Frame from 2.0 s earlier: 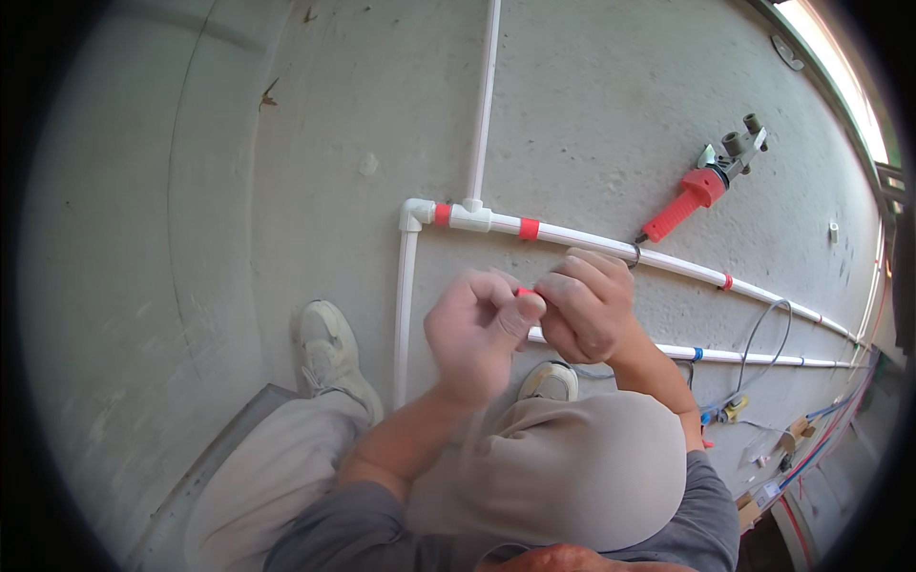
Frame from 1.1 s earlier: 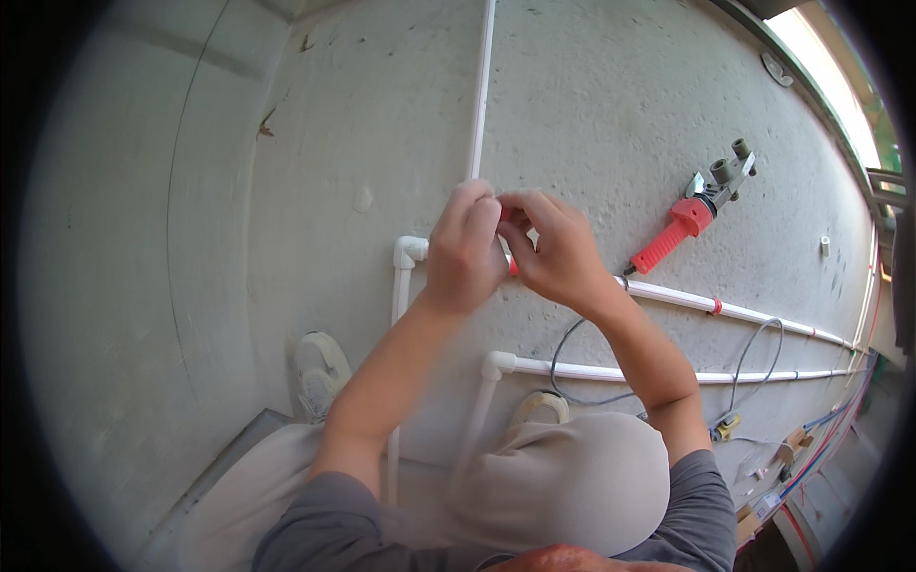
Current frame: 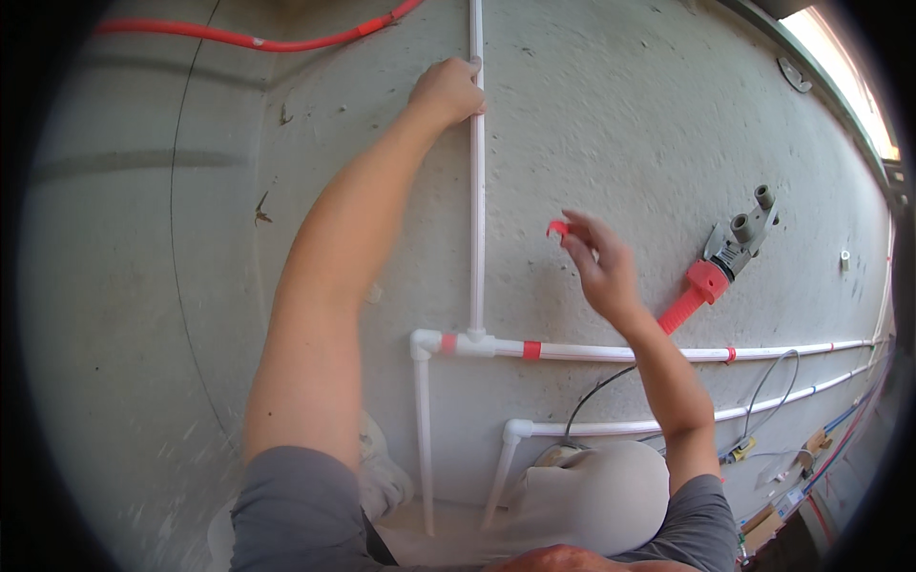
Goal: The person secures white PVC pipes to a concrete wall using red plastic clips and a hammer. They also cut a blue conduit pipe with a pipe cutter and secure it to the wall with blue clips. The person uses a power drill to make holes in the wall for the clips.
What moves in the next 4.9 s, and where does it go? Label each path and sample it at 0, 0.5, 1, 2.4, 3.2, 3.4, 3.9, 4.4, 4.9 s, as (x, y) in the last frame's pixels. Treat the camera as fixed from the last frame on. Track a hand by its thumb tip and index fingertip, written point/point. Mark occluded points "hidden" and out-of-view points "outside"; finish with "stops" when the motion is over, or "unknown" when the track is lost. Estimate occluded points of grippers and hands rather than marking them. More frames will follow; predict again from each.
red plastic pipe clip: (557, 229) (471, 62) (477, 68) hidden (475, 58) stops
orange and grey power drill: hidden hidden hidden hidden (642, 541) (642, 541) (640, 537) (679, 533) outside
left hand: (476, 106)/(474, 61) (479, 105)/(461, 68) (485, 107)/(475, 71) (473, 69)/(463, 75) (446, 38)/(435, 46) (437, 83)/(423, 70) (374, 126)/(362, 110) (326, 114)/(316, 97) (519, 531)/(506, 493)
right hand: (570, 235)/(567, 215) (490, 62)/(476, 55) (477, 62)/(493, 65) (472, 63)/(488, 75) (592, 549)/(586, 548) (602, 557)/(592, 551) (616, 553)/(610, 554) (672, 559)/(671, 556) unknown

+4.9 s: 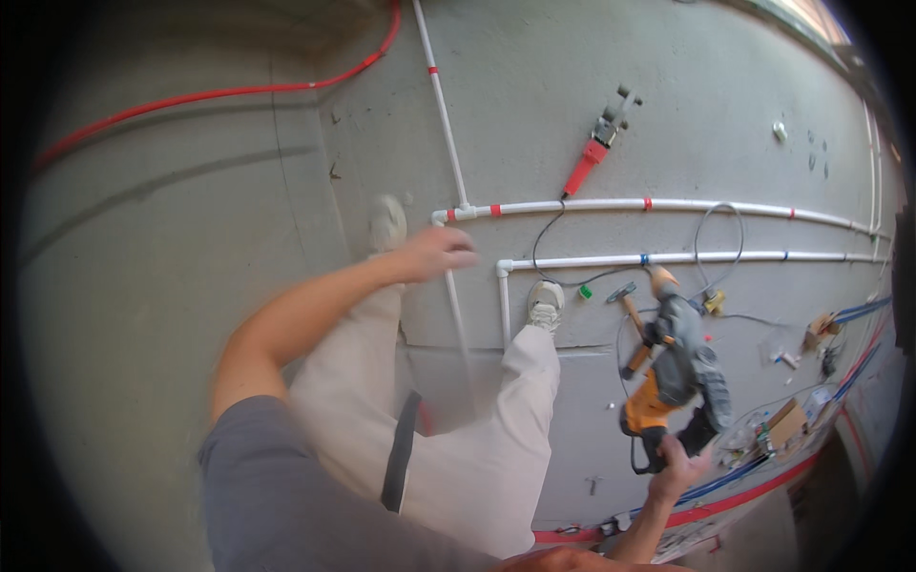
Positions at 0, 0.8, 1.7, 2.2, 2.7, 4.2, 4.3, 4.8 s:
orange and grey power drill: (673, 379) (420, 90) (425, 79) (441, 74) (430, 80) (411, 74) (406, 71) (464, 93)
left hand: (470, 262)/(468, 254) (423, 82)/(465, 94) (434, 80)/(463, 104) (447, 78)/(471, 98) (461, 100)/(466, 107) (436, 85)/(452, 90) (431, 84)/(448, 88) (434, 119)/(450, 124)
right hand: (671, 436)/(692, 416) (385, 77)/(394, 79) (397, 59)/(405, 60) (423, 38)/(422, 42) (394, 55)/(393, 60) (392, 68)/(401, 69) (390, 70)/(399, 71) (453, 160)/(482, 147)

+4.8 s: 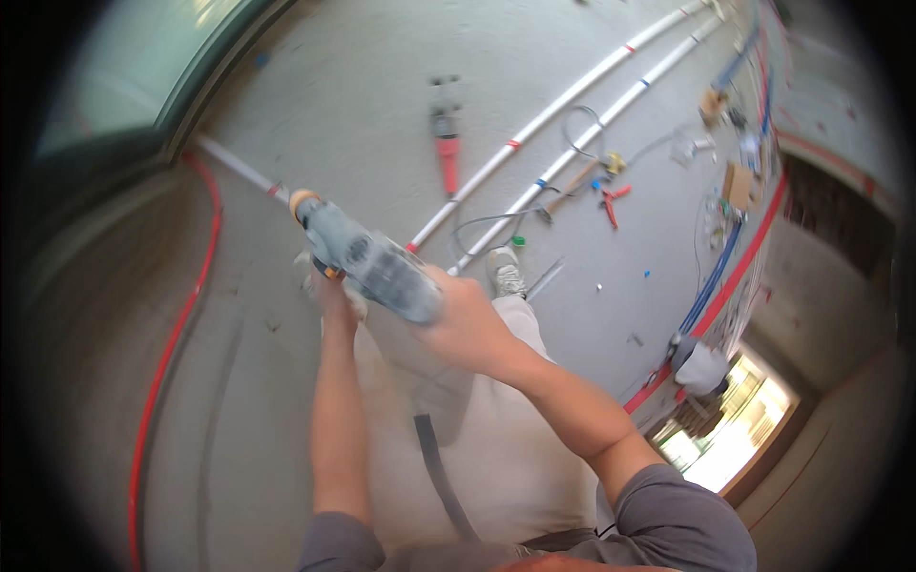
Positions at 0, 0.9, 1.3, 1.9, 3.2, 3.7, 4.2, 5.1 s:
orange and grey power drill: (366, 263) (611, 274) (606, 263) stops
green strip of wall plugs: (517, 242) (517, 242) (517, 242) (517, 242) (523, 239) (522, 231) (530, 224) (531, 233)
left hand: (324, 252)/(334, 239) (489, 248)/(485, 241) (495, 222)/(495, 219) (463, 211)/(469, 208) (520, 248)/(527, 235) (523, 236)/(528, 226) (533, 227)/(528, 221) (341, 253)/(344, 240)
right hand: (408, 316)/(412, 285) (609, 299)/(605, 291) (567, 239)/(561, 242) (599, 204)/(612, 191) (523, 247)/(524, 234) (529, 240)/(525, 231) (541, 234)/(541, 231) (569, 199)/(565, 196)

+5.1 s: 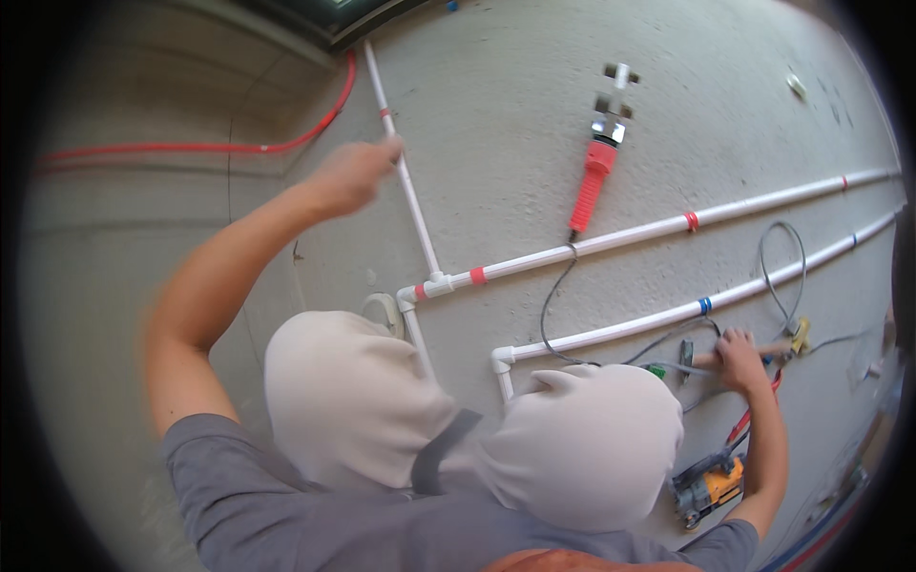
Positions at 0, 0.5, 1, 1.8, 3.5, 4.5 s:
wooden-handled hammer: (727, 357) (775, 226) (456, 156) (410, 120) (671, 436) outside
left hand: (372, 172)/(389, 163) (376, 123)/(376, 119) (400, 117)/(403, 114) (405, 121)/(395, 100) (375, 192)/(374, 187) (815, 196)/(802, 182)
right hand: (725, 360)/(723, 353) (757, 227)/(761, 203) (454, 189)/(468, 177) (422, 150)/(427, 127) (644, 478)/(653, 474) unknown

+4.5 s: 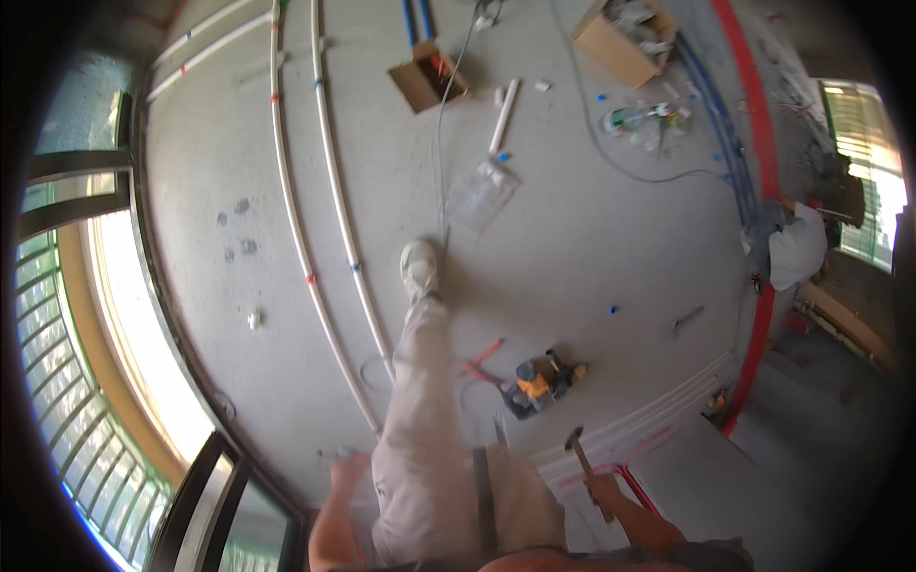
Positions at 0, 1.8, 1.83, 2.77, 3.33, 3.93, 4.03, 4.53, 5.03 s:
wooden-handled hammer: (588, 469) (622, 152) (617, 146) (517, 221) (537, 341) (511, 397) (516, 384) (532, 263) (563, 250)
small bunch of metal nails: hidden (440, 174) (440, 182) (565, 253) (564, 371) (543, 389) (543, 378) (478, 459) hidden
left hand: (360, 463)/(358, 468) (435, 158)/(440, 160) (435, 172)/(439, 174) (570, 244)/(559, 237) (565, 362)/(562, 353) (539, 387)/(537, 377) (531, 380)/(532, 375) (506, 464)/(517, 453) (596, 365)/(594, 368)
right hand: (584, 478)/(587, 486) (638, 178)/(640, 182) (633, 173)/(635, 176) (571, 238)/(573, 225) (577, 357)/(578, 348) (553, 406)/(544, 388) (557, 394)/(546, 374) (563, 278)/(564, 269) (591, 256)/(581, 255)

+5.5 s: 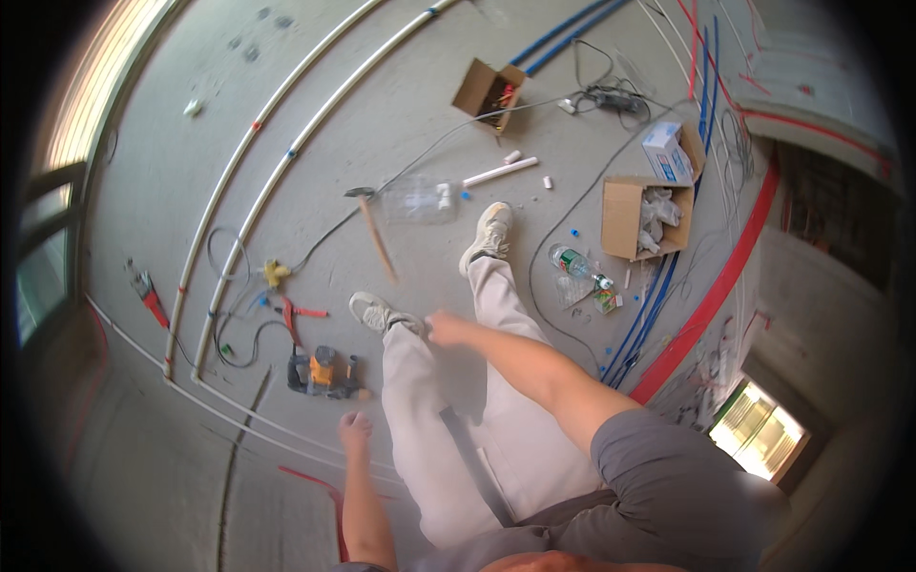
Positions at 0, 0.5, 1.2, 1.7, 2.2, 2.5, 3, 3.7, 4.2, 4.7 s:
left hand: (362, 412)/(363, 412) (368, 358)/(377, 347) (490, 110)/(489, 118) outside outside outside outside outside outside outside
right hand: (431, 333)/(428, 315) (621, 268)/(618, 265) (658, 312)/(651, 315) (721, 224)/(719, 227) (738, 109)/(736, 113) (774, 81)/(769, 81) (742, 32)/(741, 32) (779, 54)/(779, 55) (787, 27)/(787, 27) outside

